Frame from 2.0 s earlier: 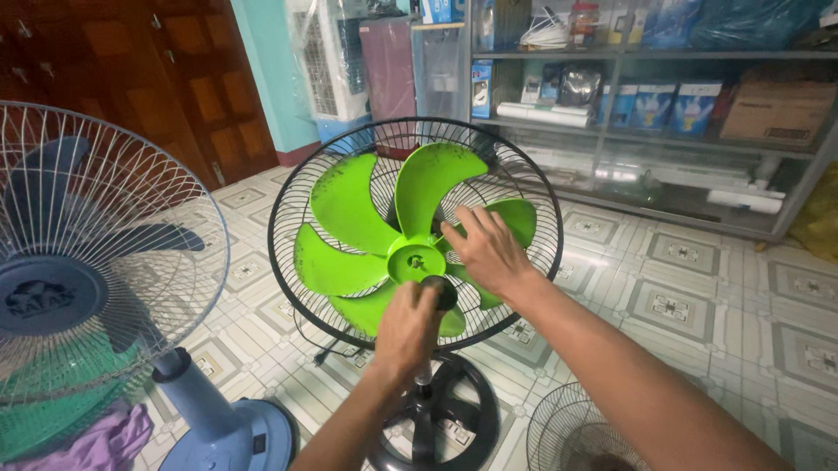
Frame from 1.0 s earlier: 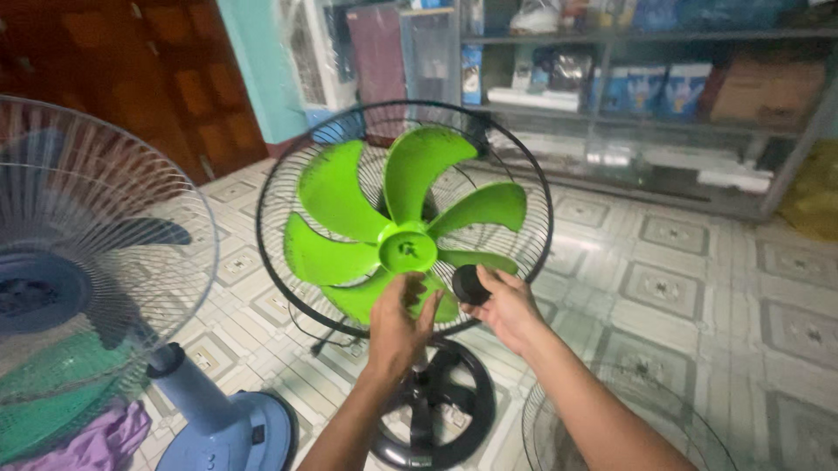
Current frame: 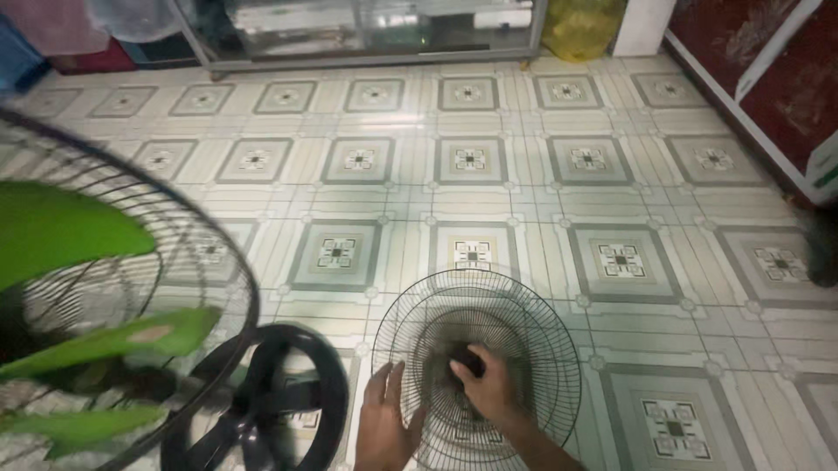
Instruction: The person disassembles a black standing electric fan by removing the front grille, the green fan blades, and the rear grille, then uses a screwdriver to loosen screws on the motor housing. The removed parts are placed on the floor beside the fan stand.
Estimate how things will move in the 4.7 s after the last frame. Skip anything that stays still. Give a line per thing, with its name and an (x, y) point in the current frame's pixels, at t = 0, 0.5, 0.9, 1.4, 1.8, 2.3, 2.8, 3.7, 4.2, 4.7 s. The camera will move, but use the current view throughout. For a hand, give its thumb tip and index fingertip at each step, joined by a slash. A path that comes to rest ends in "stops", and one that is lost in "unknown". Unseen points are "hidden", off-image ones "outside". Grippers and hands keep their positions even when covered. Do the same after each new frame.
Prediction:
green fan blade: (39, 327) (39, 327) (39, 327) (39, 327) (39, 327) (39, 327) outside (4, 356) outside outside
left hand: (422, 411)/(399, 361) (434, 405)/(412, 359) (427, 393)/(404, 354) (389, 401)/(359, 356) (313, 447)/(261, 401) outside outside outside outside outside
right hand: (452, 363)/(465, 349) (460, 386)/(470, 367) (465, 395)/(467, 377) (421, 358)/(422, 353) (318, 400)/(323, 374) outside outside outside outside outside

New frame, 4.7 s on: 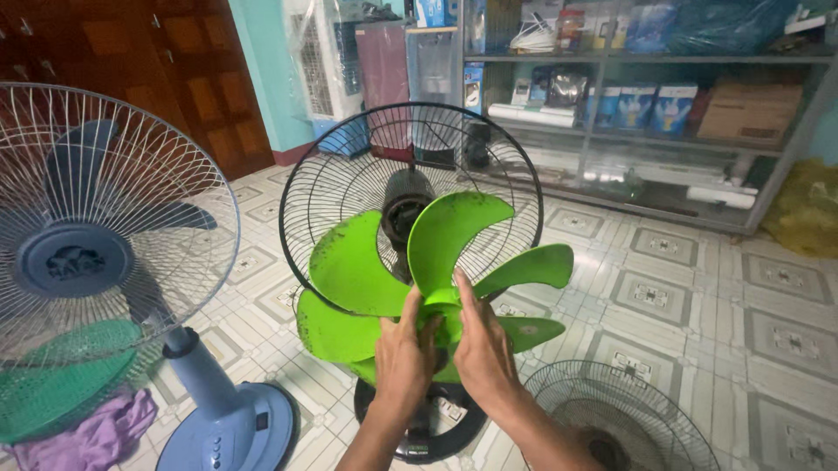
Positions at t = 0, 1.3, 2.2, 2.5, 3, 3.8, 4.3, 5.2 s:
green fan blade: (439, 314) (642, 348) (616, 394) (620, 382) (524, 304) stops
left hand: (435, 319)/(421, 281) (605, 422)/(596, 379) (596, 434)/(582, 388) (591, 429)/(576, 383) (526, 388)/(508, 351) (417, 252)/(411, 216) (415, 250)/(418, 220) (415, 243)/(413, 221)
right hand: (465, 319)/(462, 271) (631, 421)/(629, 383) (613, 460)/(619, 438) (606, 451)/(617, 429) (545, 364)/(556, 345) (434, 253)/(444, 218) (422, 200)/(423, 165) (429, 236)/(429, 224)

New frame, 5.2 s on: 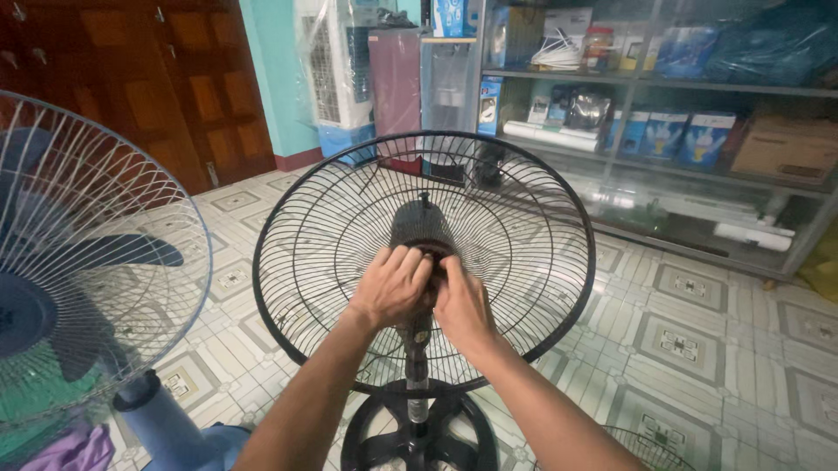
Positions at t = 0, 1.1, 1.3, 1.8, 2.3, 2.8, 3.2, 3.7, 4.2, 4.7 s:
black-rimmed rear wire grille: (423, 264) (424, 265) (422, 264) (424, 267) (424, 267) (423, 267) (422, 264) (422, 273) (427, 279) (414, 323)
black plastic locking ring: (422, 268) (420, 269) (418, 267) (419, 271) (418, 270) (416, 270) (416, 269) (421, 310) (421, 282) (410, 310)
left hand: (425, 286)/(423, 259) (406, 259)/(428, 297) (406, 265)/(460, 288) (450, 300)/(423, 262) (449, 312)/(394, 266) (433, 294)/(410, 258) (447, 293)/(415, 259) (461, 323)/(405, 290) (456, 307)/(405, 272) (457, 352)/(393, 313)
right hand: (443, 279)/(443, 265) (507, 166)/(499, 138) (513, 171)/(500, 144) (516, 171)/(502, 144) (517, 169)/(503, 146) (516, 171)/(503, 147) (512, 170)/(503, 149) (489, 207)/(513, 156) (527, 184)/(517, 165) (552, 184)/(540, 168)

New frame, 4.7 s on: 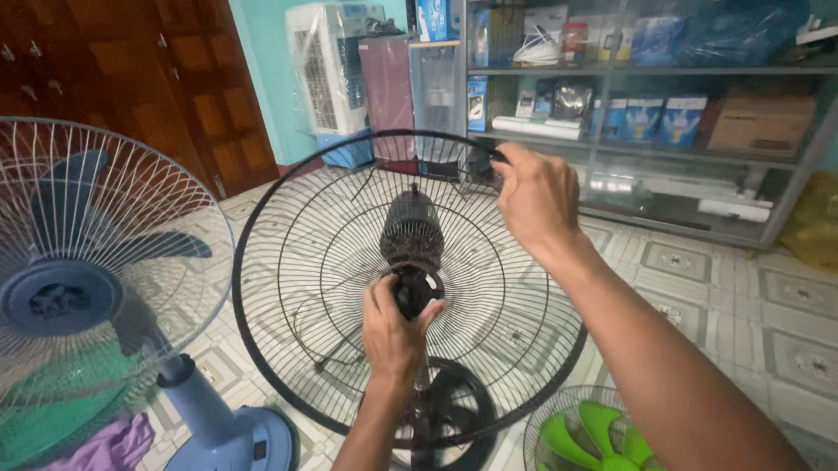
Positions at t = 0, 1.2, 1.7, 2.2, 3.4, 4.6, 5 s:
black-rimmed rear wire grille: (411, 288) (567, 456) (607, 462) (636, 456) (627, 465) (632, 461) (632, 461)
black plastic locking ring: (412, 293) outside stops
left hand: (445, 304)/(392, 275) (543, 423)/(480, 355) (535, 409)/(473, 363) (560, 388)/(527, 359) (565, 416)/(544, 385) (434, 397)/(400, 354) (407, 387)/(372, 341)
right hand: (504, 163)/(495, 152) (730, 397)/(730, 394) (760, 444)/(759, 438) outside outside (455, 379)/(475, 334) (419, 375)/(439, 327)

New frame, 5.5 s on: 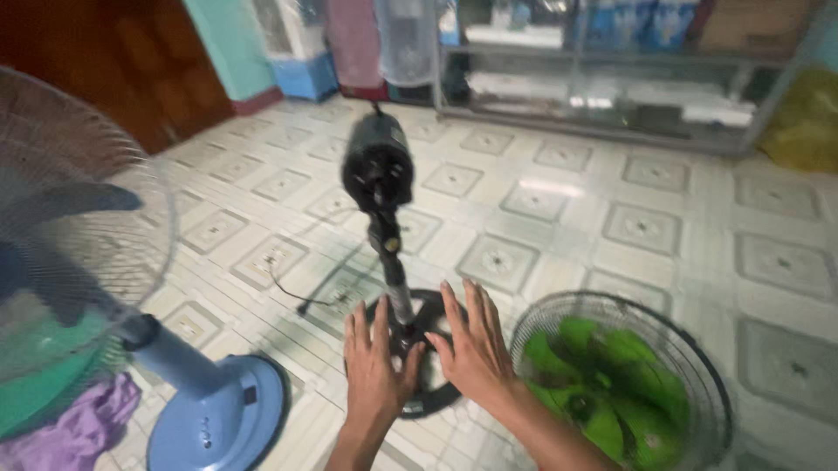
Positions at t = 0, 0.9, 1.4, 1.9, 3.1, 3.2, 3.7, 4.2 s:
orange screwdriver: hidden outside (514, 456) (488, 436) (419, 221) stops
left hand: (420, 347)/(381, 300) (517, 470)/(510, 436) (508, 463)/(497, 441) (485, 420)/(470, 401) (420, 223)/(389, 205) stops
right hand: (431, 336)/(447, 283) outside/(552, 460) (541, 457)/(552, 453) (518, 422)/(525, 418) (430, 238)/(415, 244) (430, 237)/(415, 242) (431, 235)/(414, 246) (432, 236)/(418, 237)

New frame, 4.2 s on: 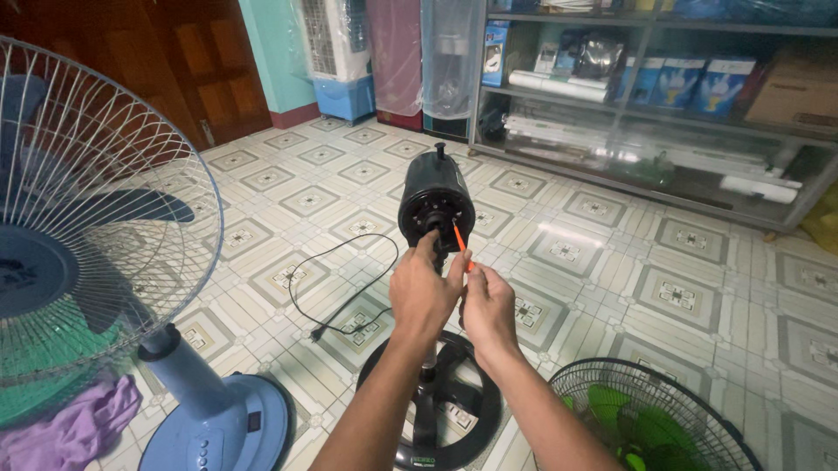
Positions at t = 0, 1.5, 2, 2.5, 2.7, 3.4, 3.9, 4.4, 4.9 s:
orange screwdriver: (462, 246) (463, 235) (467, 246) (480, 258) (475, 256) (469, 249) (474, 260) (475, 256) (462, 244)
left hand: (467, 254)/(433, 231) (443, 235)/(447, 254) (466, 232)/(474, 241) (460, 233)/(474, 244) (459, 232)/(470, 243) (460, 235)/(475, 246) (459, 230)/(473, 238) (456, 226)/(465, 230) (448, 214)/(447, 221)
right hand: (475, 269)/(457, 267) (466, 255)/(467, 251) (472, 255)/(472, 235) (472, 263)/(479, 257) (470, 266)/(479, 252) (467, 258)/(476, 255) (469, 262)/(473, 246) stops

